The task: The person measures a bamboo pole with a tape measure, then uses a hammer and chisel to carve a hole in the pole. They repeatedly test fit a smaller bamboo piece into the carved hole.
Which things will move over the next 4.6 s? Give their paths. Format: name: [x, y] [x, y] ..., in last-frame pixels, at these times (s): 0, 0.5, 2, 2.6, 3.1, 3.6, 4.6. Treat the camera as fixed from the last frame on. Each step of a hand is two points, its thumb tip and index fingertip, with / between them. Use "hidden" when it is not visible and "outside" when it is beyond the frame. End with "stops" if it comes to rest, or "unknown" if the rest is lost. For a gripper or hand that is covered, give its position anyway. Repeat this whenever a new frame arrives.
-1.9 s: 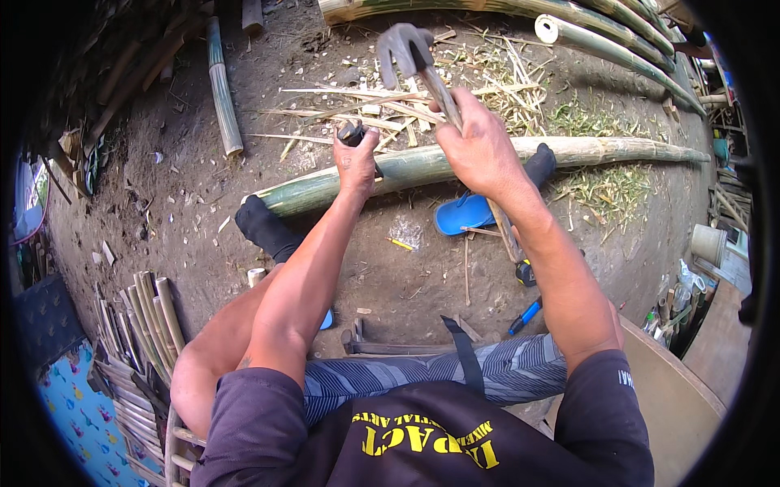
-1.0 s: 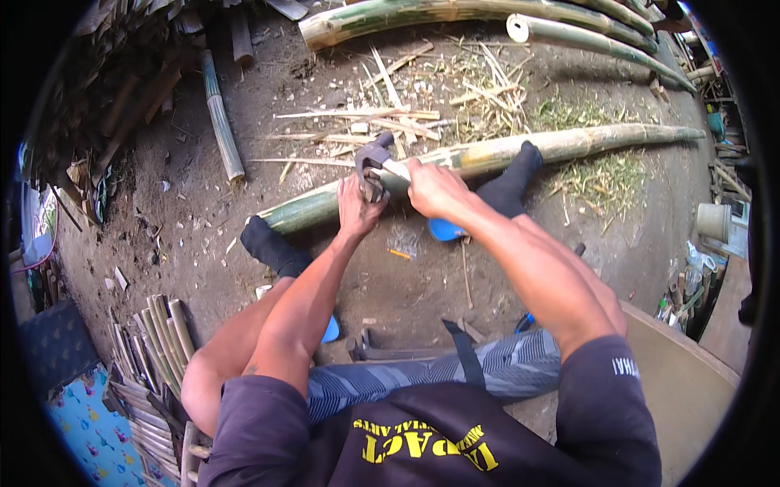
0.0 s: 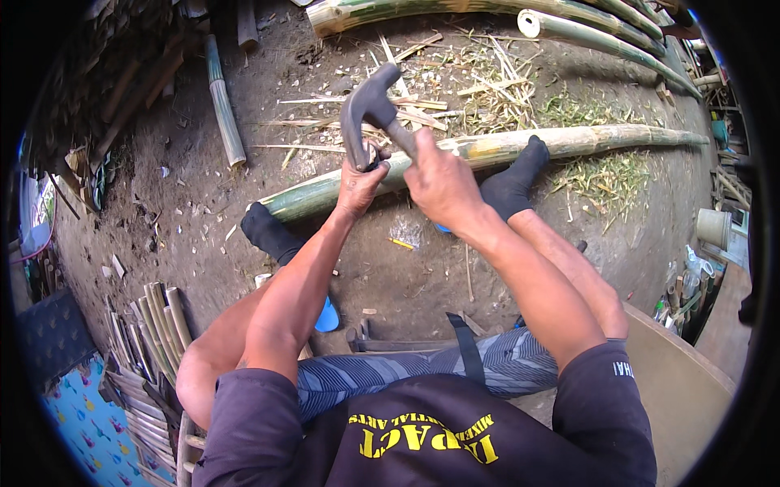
claw hammer with wooden handle: [392, 127] [390, 168] [385, 125] [373, 143] [420, 132] [383, 126] [389, 138]
dark-handled chisel: [369, 159] hidden [361, 140] [363, 161] [361, 141] [364, 157] [363, 168]
left hand: [385, 164]/[378, 153] [396, 172]/[390, 155] [377, 147]/[374, 133] [379, 172]/[373, 144] [379, 151]/[375, 130] [375, 163]/[370, 148] [375, 167]/[366, 142]
right hand: [417, 170]/[423, 154] [413, 182]/[418, 162] [404, 141]/[409, 132] [393, 171]/[401, 159] [421, 159]/[427, 153] [409, 164]/[417, 149] [407, 182]/[417, 164]

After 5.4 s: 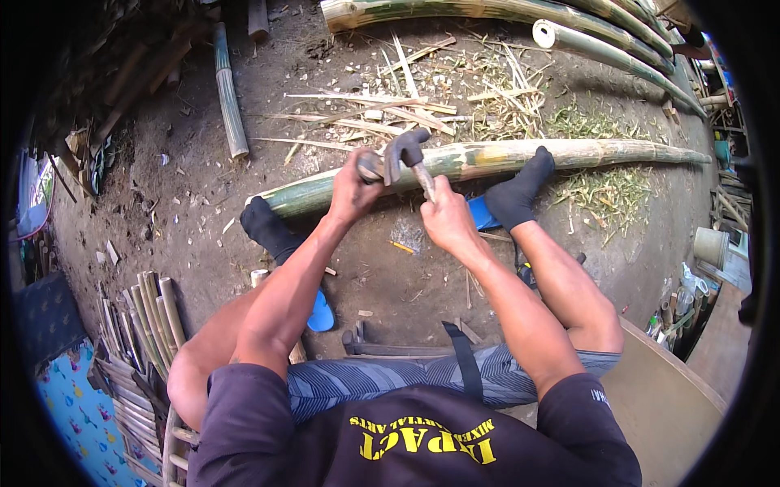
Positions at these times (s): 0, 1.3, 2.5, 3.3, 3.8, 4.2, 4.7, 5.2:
claw hammer with wooden handle: [419, 170] [399, 139] [411, 161] [442, 150] [398, 126] [389, 132] [396, 146] [413, 165]
dark-handled chisel: [370, 168] [347, 162] [369, 168] [370, 150] [376, 151] [374, 155] [377, 161] [370, 172]
left hand: [395, 181]/[381, 154] [372, 162]/[349, 144] [386, 169]/[375, 151] [394, 156]/[373, 137] [399, 158]/[392, 151] [397, 164]/[394, 158] [396, 171]/[389, 160] [393, 173]/[369, 156]
right hand: [430, 202]/[436, 191] [418, 181]/[424, 166] [428, 194]/[432, 184] [445, 184]/[450, 176] [421, 168]/[430, 152] [419, 168]/[427, 154] [422, 180]/[428, 167] [429, 195]/[435, 183]

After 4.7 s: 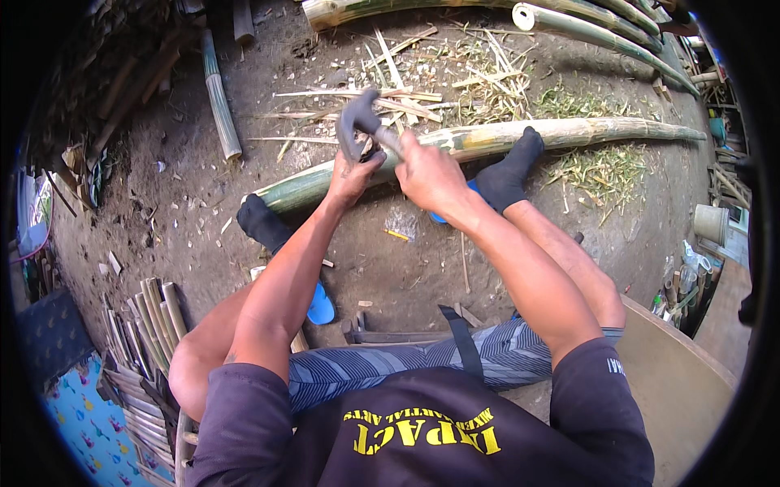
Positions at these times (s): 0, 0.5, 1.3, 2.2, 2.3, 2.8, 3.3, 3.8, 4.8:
claw hammer with wooden handle: [381, 134] [400, 152] [409, 146] [348, 147] [347, 143] [389, 154] [387, 125] [358, 149] [431, 199]
dark-handled chisel: [366, 151] [360, 163] [334, 155] [341, 163] [343, 162] [339, 152] [336, 148] [343, 162] [379, 207]
left hand: [384, 159]/[377, 149] [382, 162]/[357, 147] [349, 148]/[347, 152] [366, 158]/[345, 136] [368, 158]/[350, 138] [365, 151]/[352, 145] [358, 149]/[352, 149] [372, 153]/[346, 121] [380, 220]/[392, 205]
right hand: [408, 164]/[414, 152] [418, 180]/[423, 168] [417, 176]/[421, 170] [386, 160]/[386, 149] [387, 161]/[387, 149] [413, 178]/[417, 164] [407, 156]/[411, 146] [390, 160]/[391, 146] [430, 215]/[443, 201]

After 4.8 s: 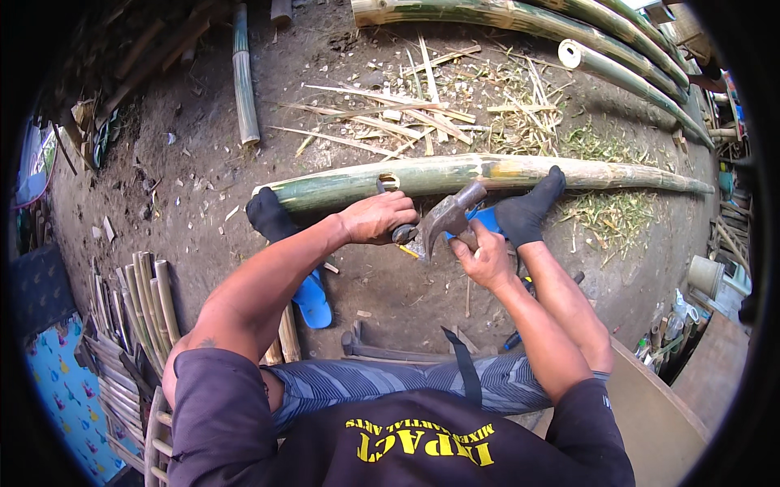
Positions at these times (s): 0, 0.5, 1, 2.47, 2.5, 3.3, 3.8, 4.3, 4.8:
claw hammer with wooden handle: [453, 225] [436, 251] [438, 256] [414, 242] [414, 247] [398, 247] [403, 221] [393, 263] [396, 257]
dark-handled chisel: [397, 223] [398, 228] [398, 223] [390, 206] [389, 201] [376, 207] [384, 184] [369, 221] [371, 213]
left hand: [395, 235]/[411, 223] [392, 241]/[414, 225] [396, 233]/[414, 214] [388, 231]/[405, 218] [387, 231]/[404, 218] [375, 225]/[393, 208] [383, 216]/[396, 192] [365, 234]/[386, 224] [366, 225]/[387, 212]
right hand: [451, 241]/[464, 228] [425, 271]/[442, 256] [425, 270]/[440, 253] [406, 255]/[432, 240] [407, 258]/[433, 243] [396, 268]/[423, 247] [393, 243]/[421, 229] [391, 278]/[418, 260] [394, 266]/[423, 249]

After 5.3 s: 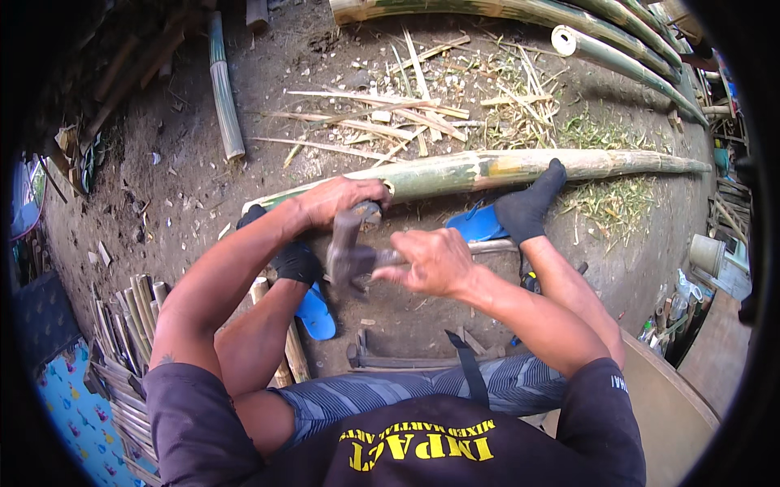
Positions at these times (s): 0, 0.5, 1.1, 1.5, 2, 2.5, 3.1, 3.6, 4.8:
claw hammer with wooden handle: [378, 258] [430, 261] [421, 278] [420, 272] [409, 282] [423, 285] [421, 226] [431, 275] [446, 255]
dark-handled chisel: [368, 209] [403, 173] [391, 224] [389, 233] [386, 224] [393, 232] [391, 195] [401, 223] [408, 212]
left hand: [361, 227]/[382, 204] [406, 189]/[409, 155] [384, 241]/[407, 237] [388, 233]/[406, 232] [383, 224]/[403, 217] [384, 233]/[407, 225] [384, 214]/[407, 201] [409, 239]/[428, 230] [401, 220]/[424, 201]
right hand: [376, 275]/[410, 254] [424, 280]/[454, 260] [419, 295]/[445, 275] [421, 291]/[447, 269] [413, 292]/[439, 263] [427, 301]/[451, 274] [418, 247]/[449, 236] [425, 293]/[453, 272] [423, 257]/[444, 246]

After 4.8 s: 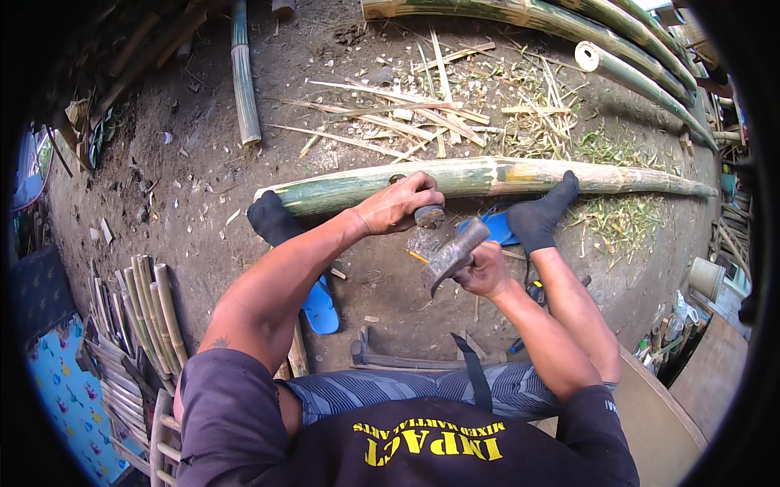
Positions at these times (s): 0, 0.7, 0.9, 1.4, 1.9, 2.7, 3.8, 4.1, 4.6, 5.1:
claw hammer with wooden handle: [458, 258] [430, 281] [429, 281] [415, 261] [448, 226] [412, 172] [418, 241] [390, 232] [446, 196] [511, 224]
dark-handled chisel: [424, 212] [385, 221] [384, 220] [387, 214] [373, 121] [393, 181] [357, 156] [349, 156] stops
short thin bamboo piece: [243, 73] [243, 73] [243, 73] [243, 73] [243, 73] [243, 73] [243, 73] [240, 61] [264, 76] [316, 101]
left hand: [416, 219]/[441, 202] [374, 223]/[401, 208] [375, 223]/[399, 207] [381, 219]/[404, 200] [394, 136]/[378, 108] [424, 179]/[416, 149] [354, 152]/[351, 127] [270, 124]/[243, 116] [314, 109]/[320, 105] [322, 88]/[338, 76]
right hand: [436, 258]/[457, 248] [424, 298]/[449, 281] [423, 297]/[449, 281] [411, 276]/[438, 258] [438, 243]/[463, 238] [417, 176]/[440, 179] [414, 246]/[431, 240] [388, 238]/[404, 237] [452, 197]/[448, 221] [519, 222]/[498, 244]

